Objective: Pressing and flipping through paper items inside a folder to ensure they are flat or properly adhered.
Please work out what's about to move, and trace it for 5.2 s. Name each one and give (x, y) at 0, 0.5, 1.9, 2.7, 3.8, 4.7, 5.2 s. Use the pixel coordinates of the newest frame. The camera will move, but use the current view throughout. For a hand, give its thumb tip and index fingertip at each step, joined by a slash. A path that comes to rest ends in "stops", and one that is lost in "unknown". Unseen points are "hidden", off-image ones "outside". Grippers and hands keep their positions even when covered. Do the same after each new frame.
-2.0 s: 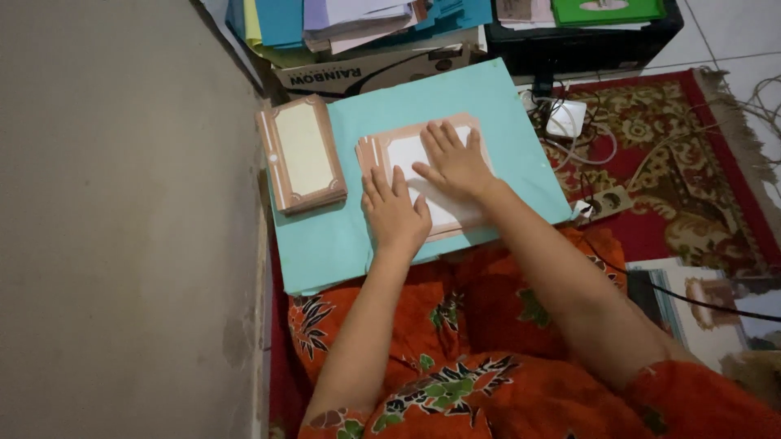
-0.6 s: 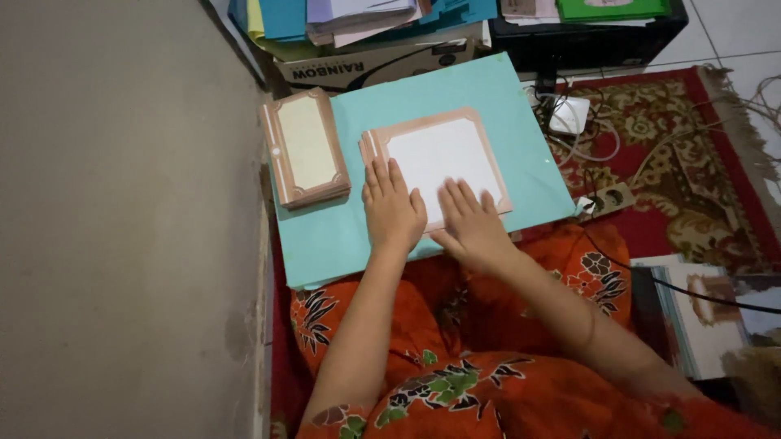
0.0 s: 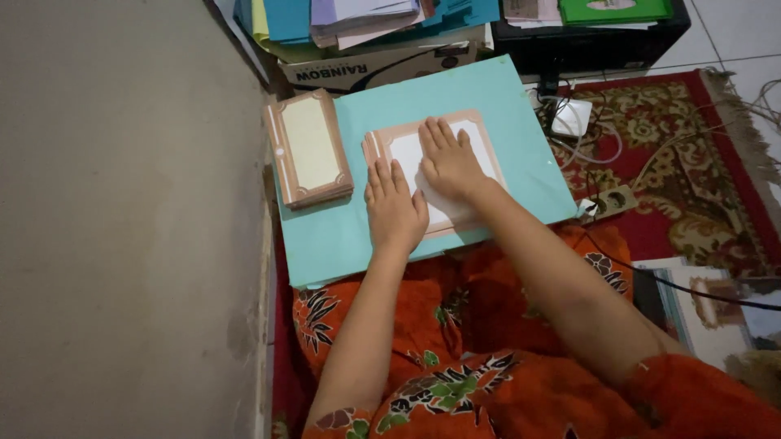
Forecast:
right hand: (426, 159)/(423, 129) (428, 183)/(425, 151) (430, 190)/(431, 161) (433, 168)/(432, 138) (484, 227)/(494, 193) (424, 161)/(424, 132) (432, 180)/(432, 150)

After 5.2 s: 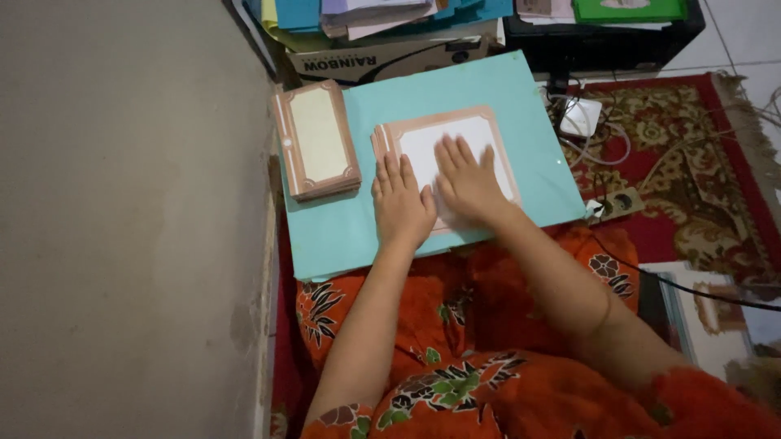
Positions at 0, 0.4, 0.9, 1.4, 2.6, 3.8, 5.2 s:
left hand: (427, 188)/(403, 159) (424, 186)/(399, 157) (457, 195)/(443, 160) (466, 236)/(469, 192) (462, 263)/(460, 216) (453, 166)/(439, 131) (464, 174)/(449, 135)
right hand: (439, 178)/(439, 148) (448, 216)/(442, 185) (481, 211)/(489, 177) stops

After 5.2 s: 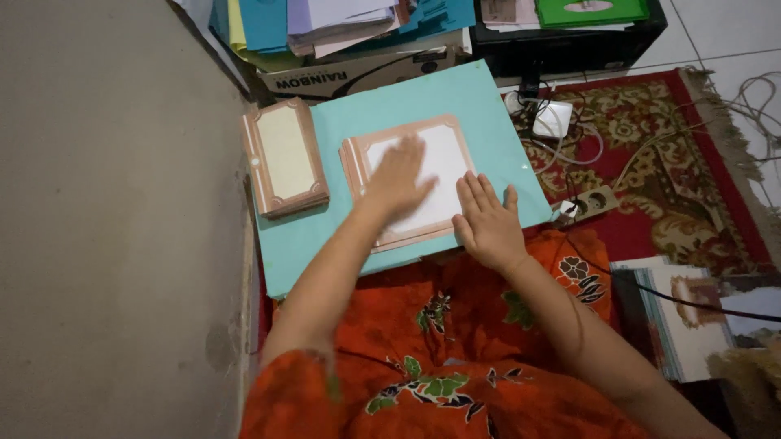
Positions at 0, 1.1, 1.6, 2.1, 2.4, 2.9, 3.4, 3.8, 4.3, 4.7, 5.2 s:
folded card with brown border: (284, 152) (284, 152) (284, 152) (284, 152) (284, 152) (284, 152) (284, 152) (284, 152) (288, 154) (285, 199) (391, 171)
left hand: (436, 180)/(420, 142) (430, 222)/(432, 171) (425, 286)/(418, 231) (439, 184)/(423, 143) (443, 258)/(443, 200) (443, 233)/(432, 178) (447, 191)/(424, 144) (423, 286)/(395, 227) (279, 181)/(231, 186) (266, 231)/(255, 225) (383, 208)/(372, 192)
right hand: (454, 215)/(460, 181) (454, 215)/(459, 180) (455, 213)/(460, 179) (453, 214)/(460, 181) (454, 212)/(460, 177) (457, 214)/(462, 180) (455, 217)/(461, 184) (459, 215)/(464, 181) (454, 217)/(460, 180) (439, 217)/(437, 185) (414, 206)/(426, 166)

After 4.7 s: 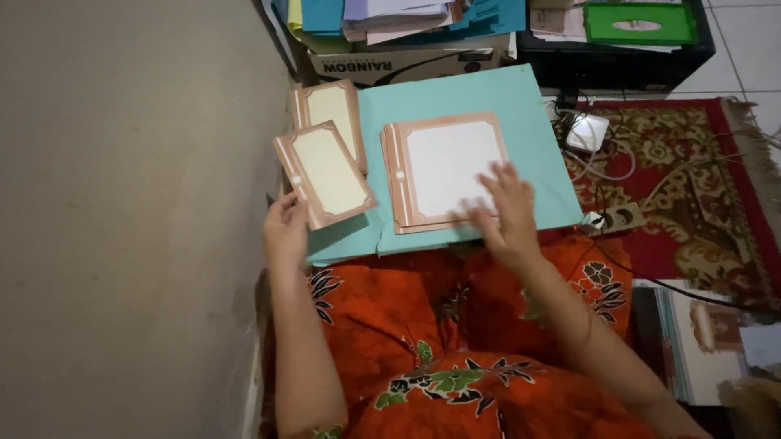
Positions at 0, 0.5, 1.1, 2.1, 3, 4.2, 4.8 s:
folded card with brown border: (326, 173) (437, 154) (451, 165) stops
left hand: (303, 202)/(292, 196) (422, 190)/(412, 174) (406, 192)/(398, 182) (436, 187)/(416, 156) (438, 185)/(416, 155) (429, 186)/(416, 155) (429, 186)/(416, 155)
right hand: (472, 207)/(475, 176) (453, 191)/(470, 153) (511, 189)/(523, 166) (426, 155)/(439, 128) (444, 206)/(448, 177) (428, 168)/(439, 141) (432, 169)/(442, 142)

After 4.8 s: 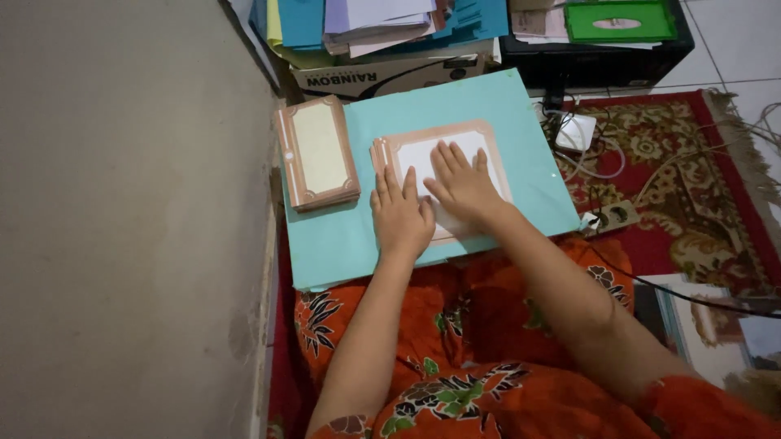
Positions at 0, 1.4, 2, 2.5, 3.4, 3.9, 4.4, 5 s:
right hand: (427, 181)/(435, 153) (421, 165)/(437, 139) (424, 166)/(438, 140) (432, 183)/(434, 157) (434, 178)/(438, 150) (441, 213)/(441, 184) (448, 238)/(446, 208) (457, 221)/(456, 191)

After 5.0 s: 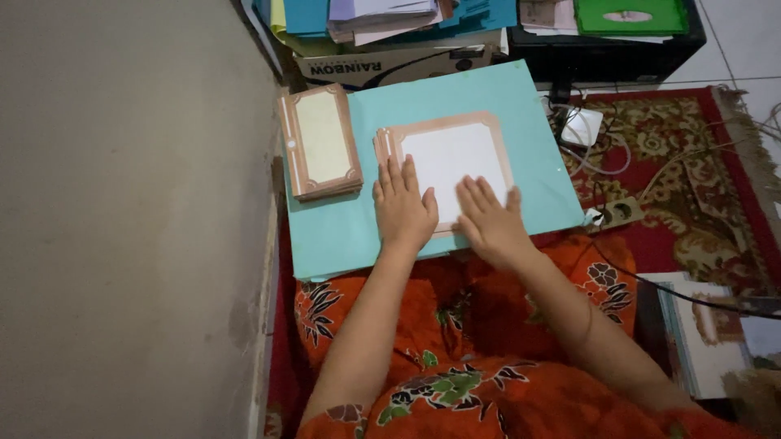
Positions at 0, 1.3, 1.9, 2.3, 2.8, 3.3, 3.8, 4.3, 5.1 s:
left hand: (430, 189)/(408, 159) (460, 171)/(451, 135) (461, 170)/(452, 133) (442, 269)/(446, 225) (461, 170)/(452, 133) (461, 198)/(460, 156) (473, 227)/(475, 182) (467, 253)/(466, 206) (469, 224)/(464, 178)
right hand: (460, 216)/(459, 186) (485, 210)/(492, 179) stops

